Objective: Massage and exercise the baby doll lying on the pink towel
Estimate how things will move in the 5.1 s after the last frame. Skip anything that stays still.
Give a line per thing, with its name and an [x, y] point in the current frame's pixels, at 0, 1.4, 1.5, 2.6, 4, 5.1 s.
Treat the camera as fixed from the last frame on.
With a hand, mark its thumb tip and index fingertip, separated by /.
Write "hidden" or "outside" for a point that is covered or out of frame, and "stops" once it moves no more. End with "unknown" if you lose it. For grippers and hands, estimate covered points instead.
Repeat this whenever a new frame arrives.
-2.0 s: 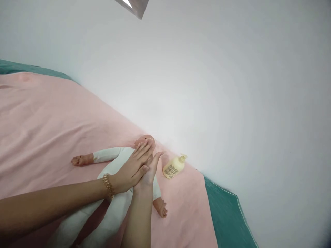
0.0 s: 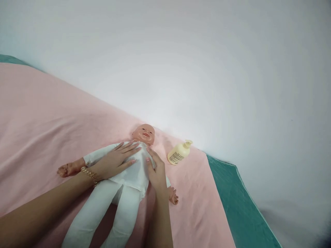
left hand: [135, 160]/[141, 148] [137, 173]/[142, 170] [137, 181]/[143, 178] [125, 149]/[128, 142] [137, 171]/[142, 166] [125, 150]/[131, 143]
right hand: [148, 157]/[146, 147] [148, 161]/[151, 152] [148, 161]/[151, 152] [136, 171]/[136, 154] [149, 159]/[151, 151] [140, 163]/[142, 149]

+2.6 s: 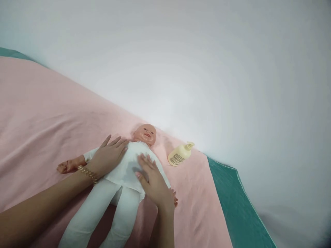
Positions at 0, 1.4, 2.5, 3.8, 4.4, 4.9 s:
left hand: [125, 148]/[129, 141] [137, 171]/[142, 167] [126, 149]/[131, 143] [121, 149]/[129, 143] [100, 175]/[109, 164] unknown
right hand: [136, 172]/[137, 155] [150, 160]/[152, 151] [140, 164]/[143, 149] [136, 160]/[147, 150] [152, 184]/[149, 172] [173, 202]/[176, 195]

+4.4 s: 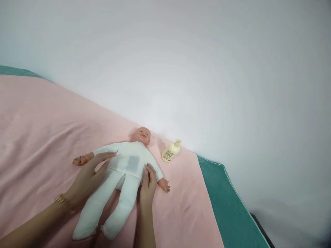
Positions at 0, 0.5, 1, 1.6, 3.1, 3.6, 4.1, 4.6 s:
right hand: [149, 171]/[146, 165] [165, 185]/[168, 182] [172, 165]/[175, 163] [138, 172]/[136, 166] [170, 170]/[173, 166] [137, 171]/[135, 166] [136, 171]/[133, 166] [170, 169]/[176, 167]

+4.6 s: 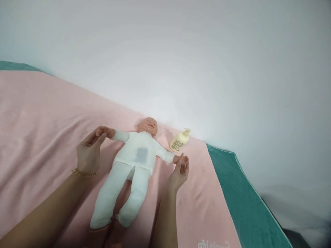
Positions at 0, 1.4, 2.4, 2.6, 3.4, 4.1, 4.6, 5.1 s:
left hand: [106, 134]/[103, 129] [133, 159]/[138, 158] [97, 137]/[94, 133] [93, 137]/[90, 135] [132, 156]/[136, 147] [129, 151]/[130, 145] [94, 132]/[95, 132] unknown
right hand: [180, 160]/[186, 157] [146, 162]/[144, 157] [184, 162]/[184, 158] [183, 163]/[183, 159] [149, 162]/[150, 154] [153, 160]/[156, 153] [182, 162]/[184, 159] [183, 161]/[184, 158]

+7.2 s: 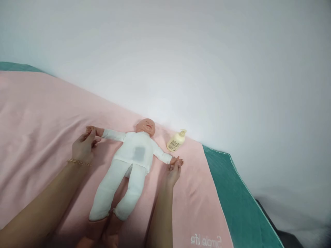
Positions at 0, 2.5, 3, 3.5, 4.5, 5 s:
right hand: [177, 159]/[178, 157] [151, 175]/[159, 167] [167, 148]/[167, 144] [162, 129]/[165, 129] [161, 157]/[166, 151] [150, 175]/[157, 164]

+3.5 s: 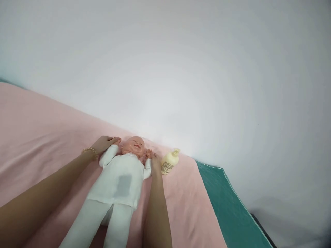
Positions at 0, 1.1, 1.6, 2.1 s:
right hand: [152, 148]/[155, 147] [151, 188]/[157, 178] [136, 215]/[146, 197] [161, 176]/[162, 168]

